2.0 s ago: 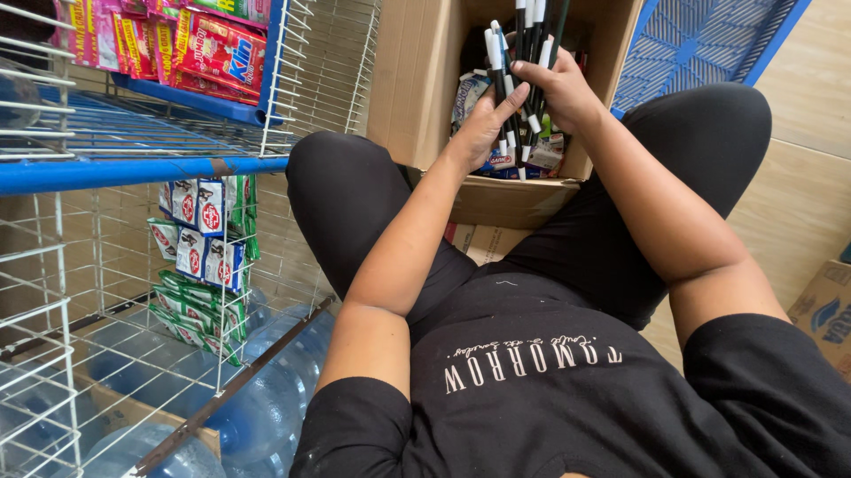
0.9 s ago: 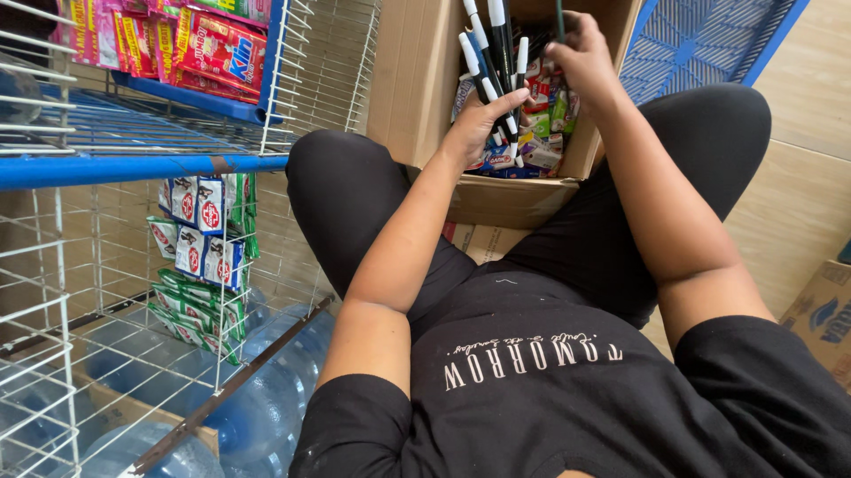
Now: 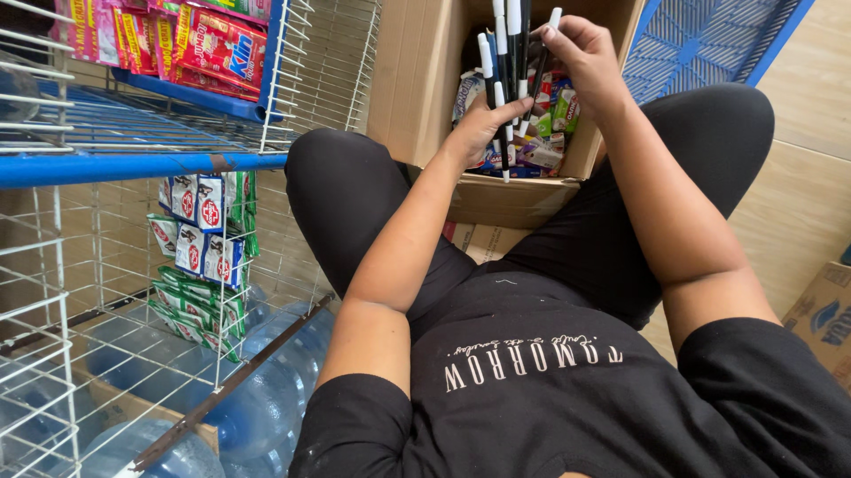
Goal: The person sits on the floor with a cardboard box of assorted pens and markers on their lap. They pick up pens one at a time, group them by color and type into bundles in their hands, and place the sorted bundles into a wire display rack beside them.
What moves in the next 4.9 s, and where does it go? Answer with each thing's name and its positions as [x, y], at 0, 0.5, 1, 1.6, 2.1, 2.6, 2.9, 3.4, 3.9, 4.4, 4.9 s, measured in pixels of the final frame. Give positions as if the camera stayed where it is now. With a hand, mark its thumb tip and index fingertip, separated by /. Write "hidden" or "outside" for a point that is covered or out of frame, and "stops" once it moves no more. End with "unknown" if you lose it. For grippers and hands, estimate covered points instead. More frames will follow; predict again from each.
bundle of black pens with white caps: [508, 77] [517, 78] [524, 75] [572, 55] [519, 78] [551, 63] [545, 66] [537, 75] [541, 72] [508, 120] [463, 77]
left hand: [527, 100]/[530, 95] [529, 100]/[534, 97] [528, 101]/[530, 98] [524, 98]/[533, 79] [520, 99]/[525, 93] [535, 104]/[534, 100] [527, 89]/[528, 95] [535, 93]/[540, 88] [505, 67]/[526, 72] [515, 96]/[524, 86] [454, 53]/[460, 41]
right hand: [546, 35]/[536, 37] [536, 43]/[523, 44] [523, 61]/[521, 53] [592, 6]/[587, 8] [507, 87]/[509, 73] [526, 59]/[530, 55] [527, 53]/[529, 44] [520, 64]/[521, 62] [522, 58]/[517, 59] [493, 132]/[485, 106] [493, 137]/[497, 123]

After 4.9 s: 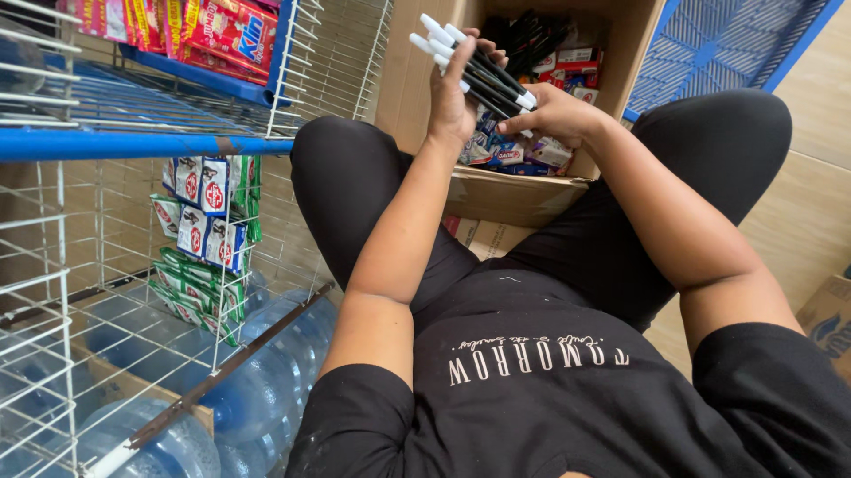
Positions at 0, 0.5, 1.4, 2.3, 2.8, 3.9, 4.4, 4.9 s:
bundle of black pens with white caps: [476, 69] [475, 51] [532, 103] [534, 94] [523, 99] [511, 98] [508, 95] [470, 70]
left hand: [469, 44]/[475, 32] [495, 40]/[499, 23] [551, 111]/[567, 96] [532, 98]/[567, 91] [537, 111]/[558, 104] [529, 82]/[542, 72] [533, 87]/[539, 68] [486, 43]/[492, 37]
right hand: [503, 132]/[507, 118] [527, 76]/[509, 61] [565, 45]/[548, 42] [566, 40]/[567, 26] [596, 17]/[598, 4] [615, 2]/outside outside [558, 80]/[558, 69]

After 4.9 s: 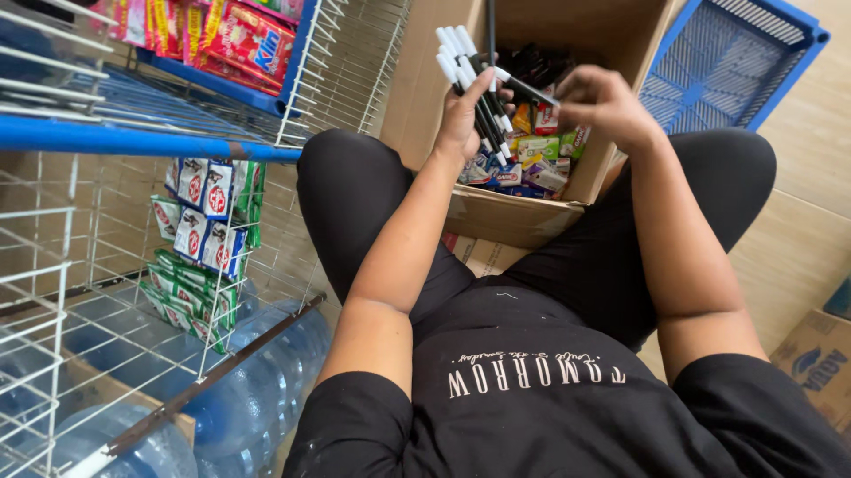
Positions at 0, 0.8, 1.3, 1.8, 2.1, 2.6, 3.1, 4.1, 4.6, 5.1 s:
bundle of black pens with white caps: [476, 96] [522, 123] [528, 123] [526, 136] [596, 98] [623, 75] [596, 98] [552, 135] [553, 131] [553, 127]
left hand: [493, 71]/[498, 66] [543, 115]/[550, 99] [544, 120]/[554, 112] [545, 135]/[562, 127] [543, 138]/[566, 123] [545, 129]/[566, 117] [544, 130]/[554, 126] [529, 112]/[544, 144] [548, 184]/[556, 186] [540, 105]/[550, 112]
right hand: [560, 110]/[560, 100] [593, 47]/[585, 60] [554, 80]/[552, 81] [558, 81]/[562, 83] [575, 70]/[575, 72] [649, 30]/[633, 46] [589, 63]/[592, 64] [529, 146]/[530, 127] unknown

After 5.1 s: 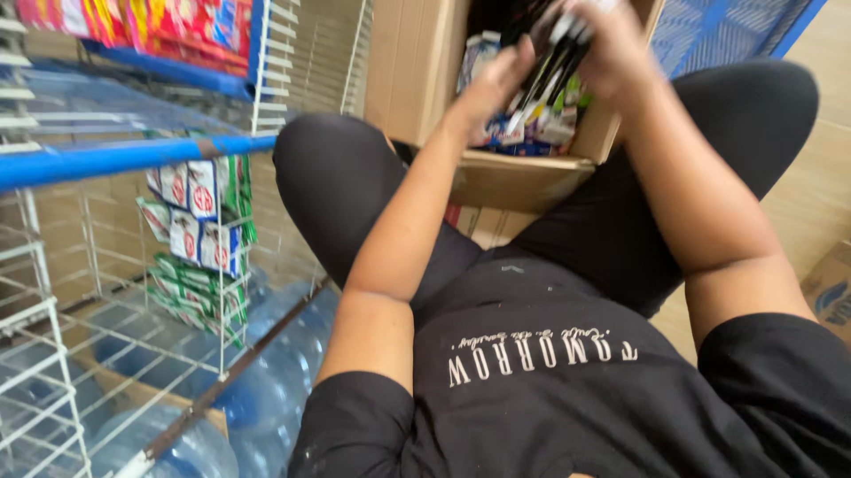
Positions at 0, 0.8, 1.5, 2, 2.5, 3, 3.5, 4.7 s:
bundle of black pens with white caps: [552, 69] outside outside outside outside outside outside [533, 83]
few loose black pens with white caps: hidden hidden hidden hidden [529, 43] outside hidden hidden
left hand: [534, 46]/[547, 52] outside outside outside outside outside [549, 56]/[546, 42] outside
right hand: [566, 14]/[560, 9] outside [488, 27]/[493, 4] [494, 43]/[504, 20] [511, 65]/[523, 53] outside [509, 8]/outside [514, 66]/[489, 69]

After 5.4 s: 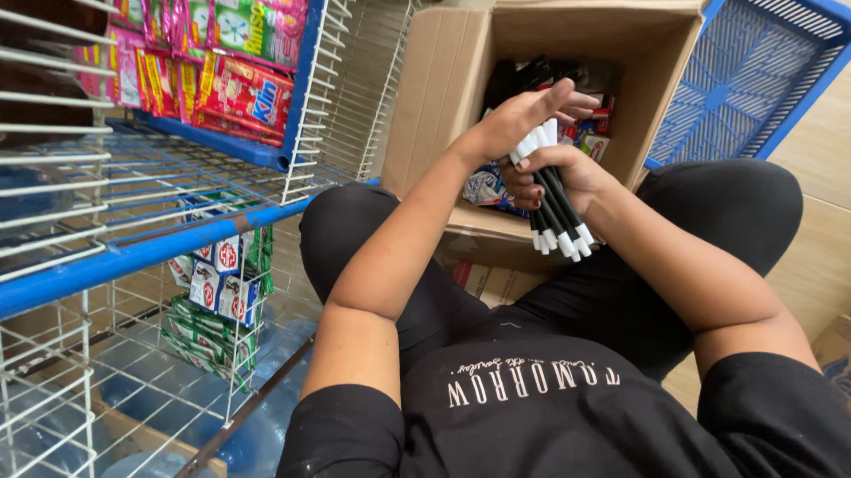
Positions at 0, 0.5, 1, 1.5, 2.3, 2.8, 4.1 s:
bundle of black pens with white caps: [549, 186] [606, 126] [561, 121] [529, 93] [600, 152] [723, 146] [572, 147]
amber glass cup: hidden hidden hidden hidden [553, 128] [540, 181] [547, 170]
left hand: [563, 91]/[595, 106] [500, 32]/[536, 33] [433, 16]/[468, 9] [400, 22]/[429, 9] [562, 176]/[561, 83] [562, 218]/[540, 166] [581, 181]/[545, 125]
right hand: [525, 163]/[518, 167] [601, 100]/[579, 93] [539, 105]/[546, 96] [491, 76]/[511, 50] [578, 125]/[577, 107] [734, 108]/[783, 83] [541, 173]/[557, 124]

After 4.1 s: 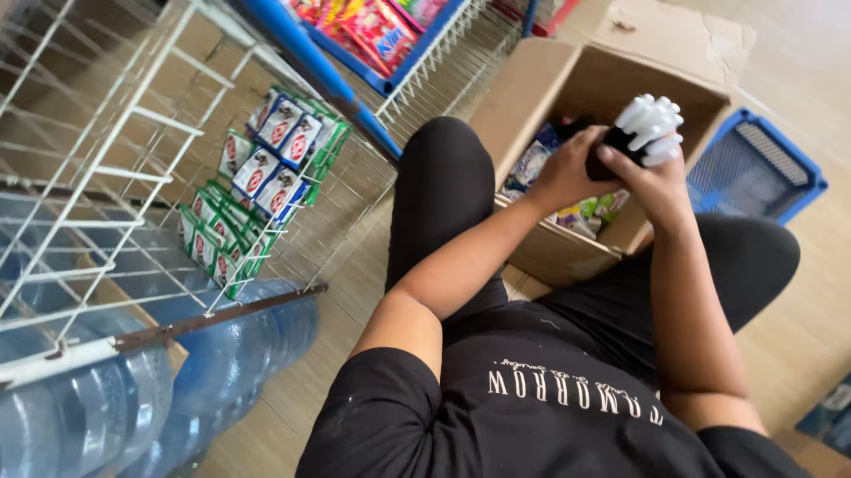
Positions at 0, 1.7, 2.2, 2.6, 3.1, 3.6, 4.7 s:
left hand: [626, 181]/[611, 128] [635, 78]/[629, 64] [603, 75]/[598, 64] [591, 88]/[583, 76] [566, 101]/[557, 88] [560, 89]/[551, 74] [565, 90]/[555, 76]

